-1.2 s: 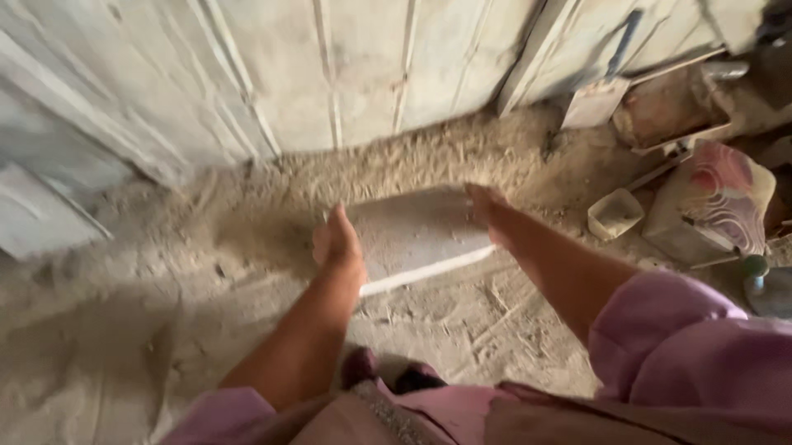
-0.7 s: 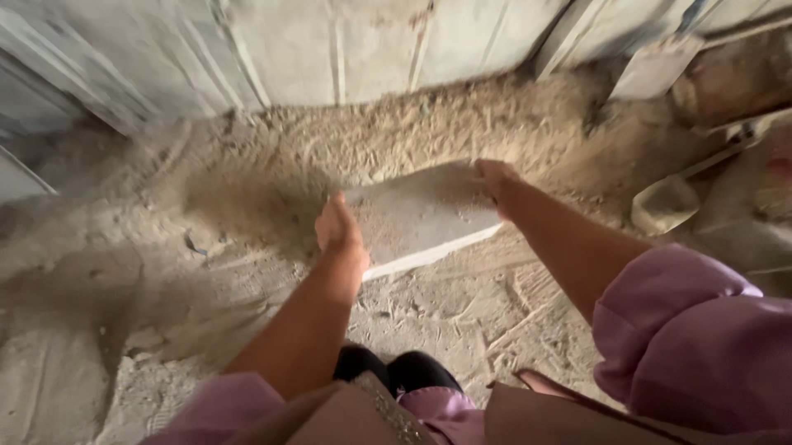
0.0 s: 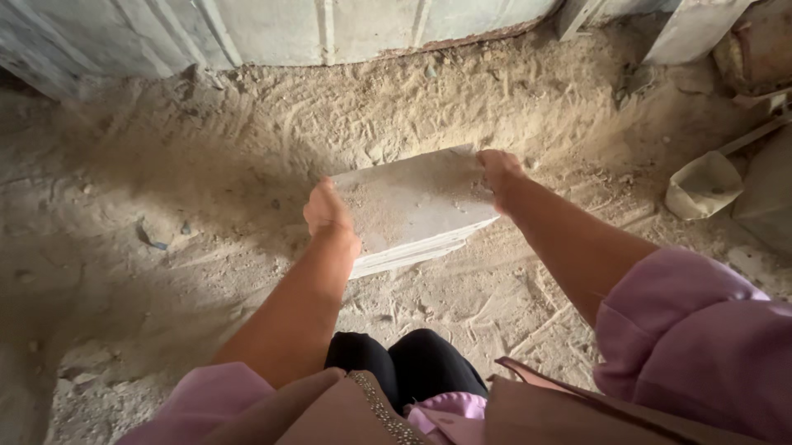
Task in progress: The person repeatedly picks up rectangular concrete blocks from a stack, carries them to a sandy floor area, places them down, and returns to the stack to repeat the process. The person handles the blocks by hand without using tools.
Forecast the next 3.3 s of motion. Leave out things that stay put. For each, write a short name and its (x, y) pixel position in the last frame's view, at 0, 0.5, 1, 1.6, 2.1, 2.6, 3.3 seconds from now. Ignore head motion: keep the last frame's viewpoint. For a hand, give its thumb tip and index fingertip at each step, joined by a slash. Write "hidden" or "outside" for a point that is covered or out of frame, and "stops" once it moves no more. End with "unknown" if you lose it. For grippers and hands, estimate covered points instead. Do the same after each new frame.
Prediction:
gray rectangular concrete block: (413, 204) (407, 201) (478, 179) hidden hidden hidden hidden
left hand: (326, 179)/(325, 199) (353, 192)/(316, 191) (285, 142)/(105, 91) unknown
right hand: (479, 159)/(478, 168) (467, 172)/(478, 164) (253, 405)/(188, 214) unknown

